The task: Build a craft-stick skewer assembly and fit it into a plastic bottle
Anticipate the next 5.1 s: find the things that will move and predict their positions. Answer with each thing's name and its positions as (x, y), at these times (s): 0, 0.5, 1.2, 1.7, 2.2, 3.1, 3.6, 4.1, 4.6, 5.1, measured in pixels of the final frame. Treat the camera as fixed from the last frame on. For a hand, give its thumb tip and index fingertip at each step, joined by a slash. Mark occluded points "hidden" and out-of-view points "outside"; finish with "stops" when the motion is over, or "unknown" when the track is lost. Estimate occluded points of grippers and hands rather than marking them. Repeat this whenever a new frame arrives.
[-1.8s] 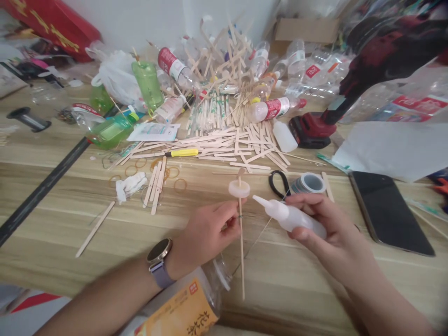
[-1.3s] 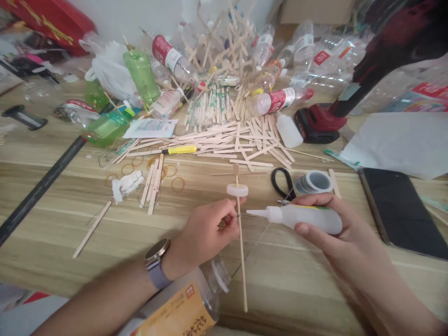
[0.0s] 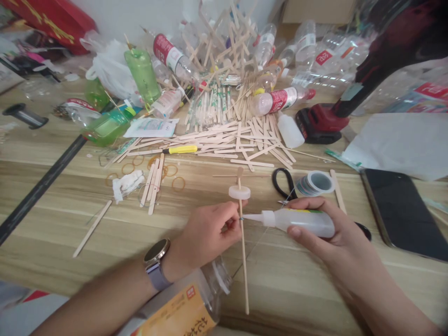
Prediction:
wooden skewer assembly with white cap and craft-stick rotor: (242, 224) (242, 224) (242, 223) (241, 223) (238, 221) (235, 217) (235, 218) (237, 217) (234, 216) (233, 213)
small white glue bottle with nozzle: (298, 221) (297, 222) (301, 223) (298, 222) (291, 223) (282, 229) stops
left hand: (233, 223)/(232, 230) (234, 223)/(233, 229) (235, 221)/(236, 227) (237, 218)/(233, 224) (244, 214)/(234, 218) (238, 209)/(230, 215) (239, 209)/(232, 216) (235, 213)/(233, 219) (235, 210)/(233, 213) (240, 210)/(236, 215)
right hand: (284, 222)/(292, 213) (283, 222)/(290, 212) (290, 219)/(295, 212) (286, 219)/(291, 210) (284, 220)/(286, 213) (282, 222)/(269, 220) stops

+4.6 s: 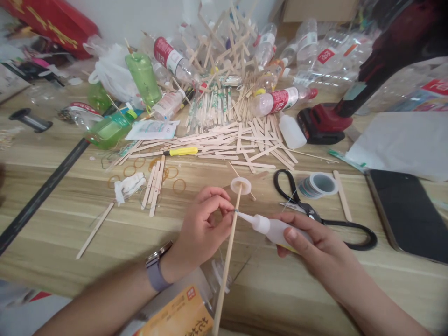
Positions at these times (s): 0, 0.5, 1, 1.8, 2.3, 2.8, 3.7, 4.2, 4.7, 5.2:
small white glue bottle with nozzle: (280, 232) (282, 232) (284, 232) (284, 232) (284, 233) (285, 237) (289, 233) (313, 244) (321, 264) (279, 184)
left hand: (235, 213)/(234, 216) (240, 213)/(236, 218) (240, 213)/(237, 217) (239, 213)/(238, 219) (242, 213)/(240, 215) (242, 215)/(242, 215) (242, 216)/(242, 214) (241, 215)/(241, 214) (245, 218)/(244, 217) (235, 210)/(233, 213)
right hand: (279, 226)/(267, 224) (282, 225)/(269, 222) (284, 226)/(271, 223) (286, 227)/(271, 223) (286, 227)/(271, 223) (286, 229)/(271, 225) (292, 230)/(276, 223) (294, 255)/(283, 236) (295, 262)/(286, 246) (263, 184)/(261, 171)

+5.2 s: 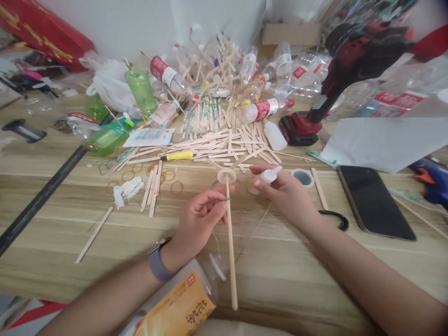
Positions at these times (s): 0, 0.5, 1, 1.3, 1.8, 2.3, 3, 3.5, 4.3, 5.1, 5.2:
wooden skewer assembly with white cap and craft-stick rotor: (229, 207) (233, 211) (241, 212) (243, 212) (247, 210) (245, 211) (242, 216) (242, 214) (239, 214) (237, 213) (236, 212)
left hand: (228, 202)/(227, 205) (229, 207)/(230, 212) (233, 213)/(236, 216) (236, 212)/(240, 215) (231, 203)/(233, 203) (242, 211)/(241, 214) (238, 211)/(238, 219) (238, 212)/(240, 212) (242, 214)/(232, 215) (241, 214)/(246, 218) (239, 212)/(244, 213)
right hand: (251, 180)/(250, 171) (278, 210)/(275, 200) (236, 215)/(236, 217) (242, 215)/(239, 216) (246, 213)/(245, 213) (243, 215)/(241, 213) (244, 221)/(239, 216) (243, 221)/(239, 214) (243, 226)/(237, 217) (242, 224)/(237, 216) (240, 225)/(236, 213)

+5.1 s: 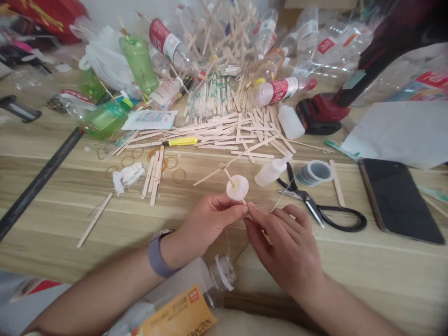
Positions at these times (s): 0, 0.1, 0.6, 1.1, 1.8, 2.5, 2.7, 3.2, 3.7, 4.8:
wooden skewer assembly with white cap and craft-stick rotor: (246, 206) (245, 206) (238, 201) (243, 214) (251, 218) (246, 212) (244, 210) (242, 204) (241, 203) (244, 201)
left hand: (250, 207)/(255, 213) (248, 206)/(254, 207) (240, 202)/(244, 208) (243, 211)/(249, 221) (255, 213)/(264, 224) (250, 207)/(255, 216) (249, 204)/(256, 213) (246, 202)/(253, 209) (245, 202)/(251, 207) (237, 190)/(235, 199)
right hand: (251, 218)/(246, 210) (249, 220)/(245, 207) (249, 223)/(240, 200) (258, 207)/(248, 205) (250, 205)/(246, 209) (244, 200)/(242, 207) (244, 194)/(243, 205) (235, 200)/(238, 201) (241, 193)/(238, 203) (244, 196)/(250, 203)

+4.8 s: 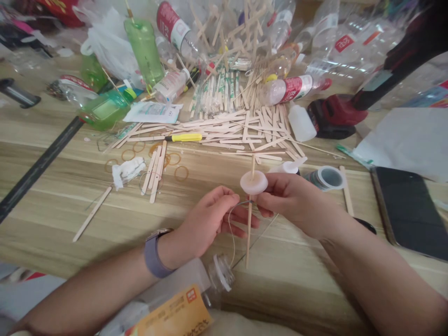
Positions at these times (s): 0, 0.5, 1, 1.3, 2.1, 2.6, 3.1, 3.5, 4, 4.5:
wooden skewer assembly with white cap and craft-stick rotor: (251, 205) (250, 201) (247, 201) (247, 201) (245, 203) (243, 202) (246, 196) stops
left hand: (243, 193)/(240, 202) (238, 186)/(237, 201) (242, 190)/(236, 200) (243, 196)/(237, 200) (238, 196)/(237, 201) (240, 192)/(234, 199) (237, 198)/(235, 196) (244, 199)/(241, 196) (246, 197)/(240, 200) (256, 201)/(247, 209)
right hand: (251, 199)/(257, 208) (248, 198)/(250, 199) (247, 197)/(248, 197) (244, 196)/(245, 197) (242, 199)/(246, 199) (241, 197)/(242, 197) (245, 187)/(243, 190) (246, 189)/(245, 193) (245, 190)/(247, 193) (242, 187)/(243, 190)

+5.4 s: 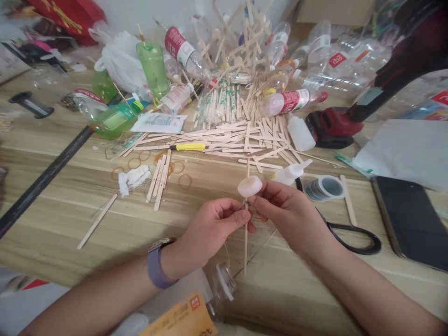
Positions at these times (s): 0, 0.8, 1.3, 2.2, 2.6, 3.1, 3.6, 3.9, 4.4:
wooden skewer assembly with white cap and craft-stick rotor: (246, 208) (254, 202) (266, 198) (265, 201) stops
clear plastic bottle with orange label: (176, 313) (176, 313) (207, 260) (251, 263) stops
left hand: (253, 211)/(253, 224) (228, 229)/(212, 201) (246, 223)/(239, 195) (279, 208)/(263, 196) (274, 207)/(262, 197) (278, 215)/(261, 197) stops
right hand: (245, 196)/(246, 200) (253, 192)/(252, 195) (261, 188)/(259, 190) (264, 187)/(260, 188) (264, 188)/(261, 190) (262, 188)/(259, 189) (262, 189)/(260, 191) stops

